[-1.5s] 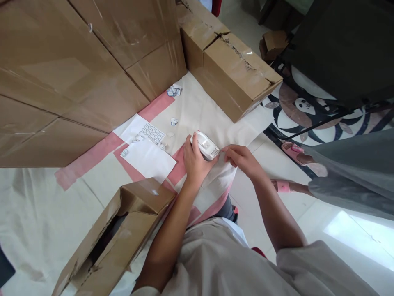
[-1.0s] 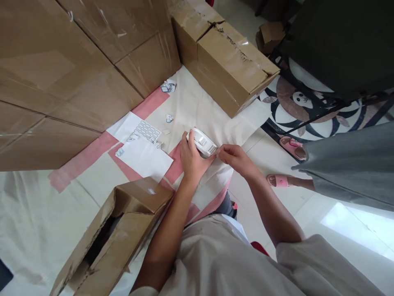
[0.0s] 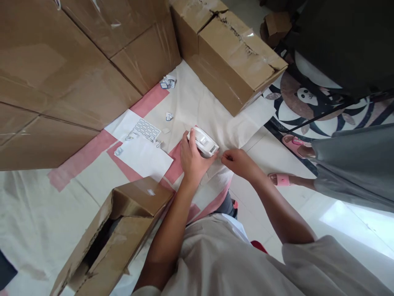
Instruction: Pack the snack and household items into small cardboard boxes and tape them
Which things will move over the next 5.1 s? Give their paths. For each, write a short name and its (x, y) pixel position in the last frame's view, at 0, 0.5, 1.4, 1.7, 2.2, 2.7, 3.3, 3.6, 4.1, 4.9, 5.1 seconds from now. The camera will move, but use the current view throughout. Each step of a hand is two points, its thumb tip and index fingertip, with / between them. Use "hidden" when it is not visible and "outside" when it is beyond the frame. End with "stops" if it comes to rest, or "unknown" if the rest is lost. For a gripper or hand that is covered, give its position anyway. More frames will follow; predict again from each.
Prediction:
small cardboard box: (112, 237) (112, 237) (112, 237) (112, 237) (110, 240) (126, 227) (127, 224) (114, 244) (125, 236) (122, 236) (122, 236)
white label backing sheet: (144, 160) (144, 160) (144, 160) (144, 160) (144, 160) (144, 160) (144, 160) (144, 160) (144, 160) (153, 159) (149, 160)
strip of clear tape: (220, 157) (223, 162) outside outside outside (78, 286) (83, 271) (77, 280) (80, 276) (76, 280) (76, 280)
left hand: (216, 151)/(193, 129) (215, 150)/(193, 128) outside outside outside (82, 275)/(89, 272) (85, 268)/(79, 240) (69, 271)/(83, 249) (68, 264)/(85, 249) (49, 269)/(74, 245) (32, 258)/(64, 235)
right hand: (224, 160)/(233, 164) (225, 163)/(236, 170) outside outside (96, 257)/(56, 259) (104, 242)/(90, 225) (101, 238)/(91, 221) (91, 254)/(79, 237) (138, 138)/(134, 139) (118, 140)/(124, 142) (123, 138)/(127, 141)

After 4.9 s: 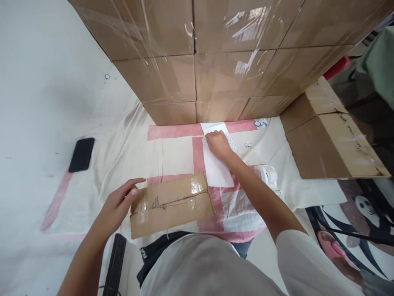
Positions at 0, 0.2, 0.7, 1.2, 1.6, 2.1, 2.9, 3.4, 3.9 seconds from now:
small cardboard box: (171, 204) (171, 204) (171, 204) (171, 204) (171, 204) (171, 204) (171, 204) (175, 197) (169, 193)
white label backing sheet: (217, 164) (212, 163) (211, 165) (211, 166) (209, 163) (203, 161) (214, 159) stops
small white label sticker: hidden hidden hidden (206, 141) (203, 140) (199, 131) (214, 173) (234, 183) (207, 190)
left hand: (140, 188)/(144, 183) (148, 175)/(153, 173) (204, 142)/(203, 141) (206, 140)/(200, 143) (204, 140)/(202, 139) (202, 132)/(199, 129) (204, 171)/(211, 176) (180, 193)/(179, 179) (172, 194)/(171, 180)
right hand: (209, 138)/(207, 140) (212, 139)/(208, 141) (205, 141)/(207, 142) (207, 146)/(207, 146) (208, 150)/(205, 143) (206, 153)/(202, 149) (215, 174)/(210, 179) (236, 185)/(230, 190) (205, 190)/(208, 194)

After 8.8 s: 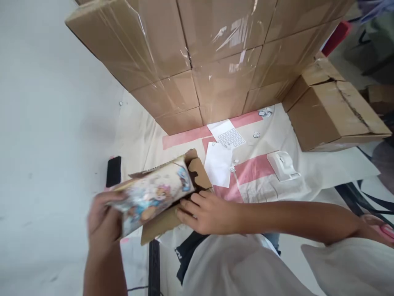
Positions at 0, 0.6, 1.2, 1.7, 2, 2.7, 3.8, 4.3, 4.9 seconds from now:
small cardboard box with torn flaps: (172, 200) (177, 194) (180, 196) (186, 186) (193, 193) (192, 193) (192, 193) (192, 193) (193, 189)
colorful snack bag: (153, 196) (175, 196) (189, 190) hidden hidden hidden hidden hidden hidden
strip of clear tape: hidden hidden hidden hidden hidden hidden (296, 186) (282, 207) (197, 211)
left hand: (123, 199)/(128, 191) (165, 191)/(174, 182) (172, 189)/(184, 180) (165, 196)/(164, 174) unknown
right hand: (188, 213)/(179, 209) (195, 218)/(192, 217) (202, 217)/(200, 217) (217, 189)/(217, 171) (221, 181)/(225, 160) (290, 167)/(296, 177) (294, 191)/(305, 199) (294, 212)/(299, 223) (212, 193)/(203, 174)

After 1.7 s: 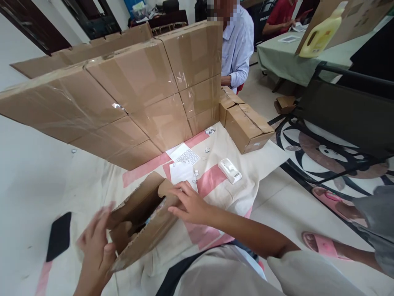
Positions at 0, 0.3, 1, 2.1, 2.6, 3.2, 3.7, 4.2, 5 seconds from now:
small cardboard box with torn flaps: (143, 220) (151, 224) (150, 226) (150, 226) (150, 226) (149, 220) (148, 220) (148, 216) (144, 220)
strip of clear tape: hidden hidden hidden (243, 184) (215, 207) (144, 243) (146, 216) (140, 211) hidden
right hand: (169, 211)/(167, 193) (173, 202)/(175, 181) (232, 170)/(238, 176) (243, 188)/(250, 193) (218, 208)/(227, 217) (162, 217)/(151, 201) (159, 216)/(149, 197) (158, 217)/(148, 198) (189, 186)/(190, 188)

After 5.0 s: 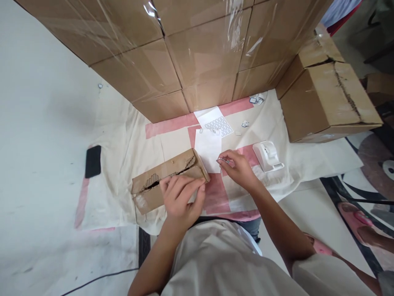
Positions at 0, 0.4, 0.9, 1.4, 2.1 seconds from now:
small white label sticker: (220, 160) (219, 173) (213, 176) (213, 173) (211, 170)
left hand: (199, 183)/(203, 184) (211, 172)/(215, 170) (205, 175)/(210, 178) (203, 176)/(209, 179) (203, 177)/(206, 181)
right hand: (218, 161)/(219, 163) (212, 178)/(211, 165) (213, 175)/(211, 169) (212, 169)/(213, 164) (211, 162)/(212, 158)

